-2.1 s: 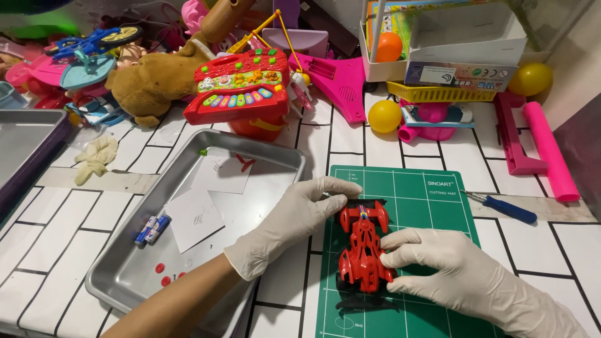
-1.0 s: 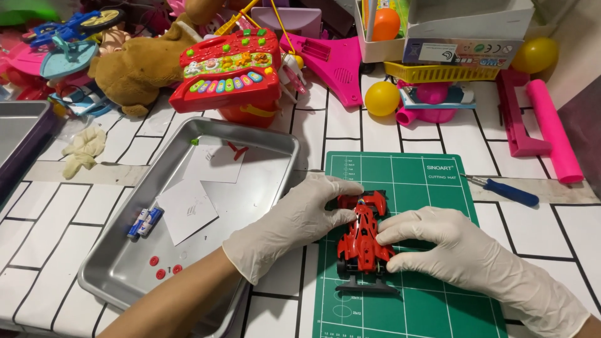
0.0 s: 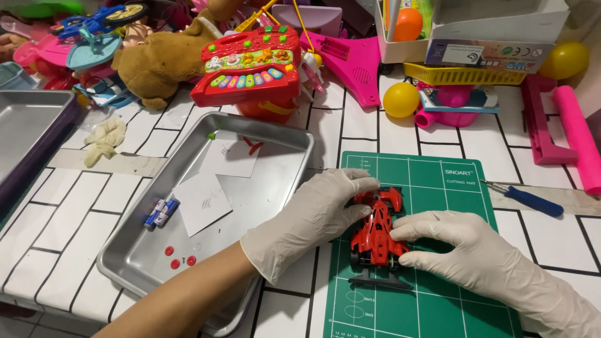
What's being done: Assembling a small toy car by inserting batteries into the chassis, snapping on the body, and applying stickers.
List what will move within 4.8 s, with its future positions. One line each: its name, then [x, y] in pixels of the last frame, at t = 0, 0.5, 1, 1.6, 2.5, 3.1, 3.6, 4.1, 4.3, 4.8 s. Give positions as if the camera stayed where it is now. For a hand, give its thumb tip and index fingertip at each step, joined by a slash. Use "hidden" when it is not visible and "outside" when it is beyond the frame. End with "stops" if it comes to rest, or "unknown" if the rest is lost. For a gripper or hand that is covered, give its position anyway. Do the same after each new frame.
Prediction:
colorful sticker sheet with white back: [202, 202] [202, 202] [208, 198] [188, 157] [262, 199] [254, 202] stops
small red Y-shaped car part: [253, 146] [253, 146] [253, 146] [253, 146] [253, 146] [253, 146] [253, 146] [253, 146] [253, 146] [265, 146]
blue and white AA battery: [167, 212] [167, 212] [167, 212] [167, 212] hidden hidden [197, 202] hidden hidden hidden
left hand: [370, 210]/[381, 185] [210, 235]/[218, 217] [179, 204]/[175, 217] [175, 155]/[193, 127] [254, 177]/[243, 159] [284, 178]/[296, 155] [190, 225]/[199, 213] [225, 186]/[230, 167] [246, 149]/[248, 143] [255, 144]/[267, 143]
right hand: [403, 264]/[393, 237] [404, 263]/[392, 236] [406, 263]/[393, 234] [406, 262]/[395, 235] [406, 262]/[395, 236] [405, 262]/[393, 232] [415, 245]/[405, 225] [414, 242]/[403, 226] [413, 241]/[406, 226] [416, 237]/[409, 223]

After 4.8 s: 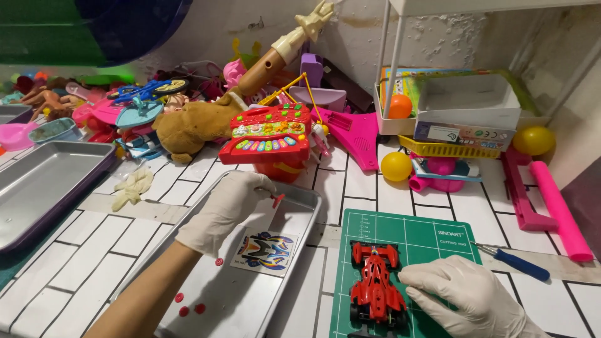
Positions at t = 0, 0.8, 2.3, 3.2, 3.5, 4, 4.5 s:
red toy car: [376, 286] [381, 274] [374, 274] stops
small red Y-shaped car part: [278, 199] hidden [376, 299] stops
left hand: [269, 197]/[279, 196] [382, 286]/[386, 282] [372, 311]/[389, 267] [369, 315]/[387, 268] [370, 315]/[387, 268] [370, 313]/[384, 269] [372, 310]/[384, 269]
right hand: [412, 289]/[405, 274] [391, 309]/[392, 293] [379, 319]/[382, 309] [378, 312]/[383, 301] [377, 315]/[377, 294] [375, 302]/[376, 292] [377, 301]/[373, 289]

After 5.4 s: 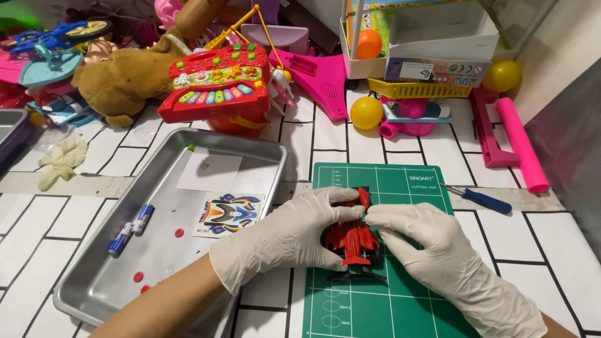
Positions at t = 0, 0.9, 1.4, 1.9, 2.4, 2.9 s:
small red roller disc: [178, 233] [178, 233] [181, 236] [286, 249] [327, 271] [327, 272]
left hand: [345, 267]/[366, 218] [167, 246]/[177, 235] [174, 238]/[185, 237] [282, 254]/[297, 244] [321, 281]/[336, 267] [322, 281]/[336, 268]
right hand: [380, 231]/[369, 220] [378, 236]/[369, 227] [379, 235]/[371, 225] [379, 235]/[369, 223] [373, 242]/[364, 229] [371, 243]/[362, 231]

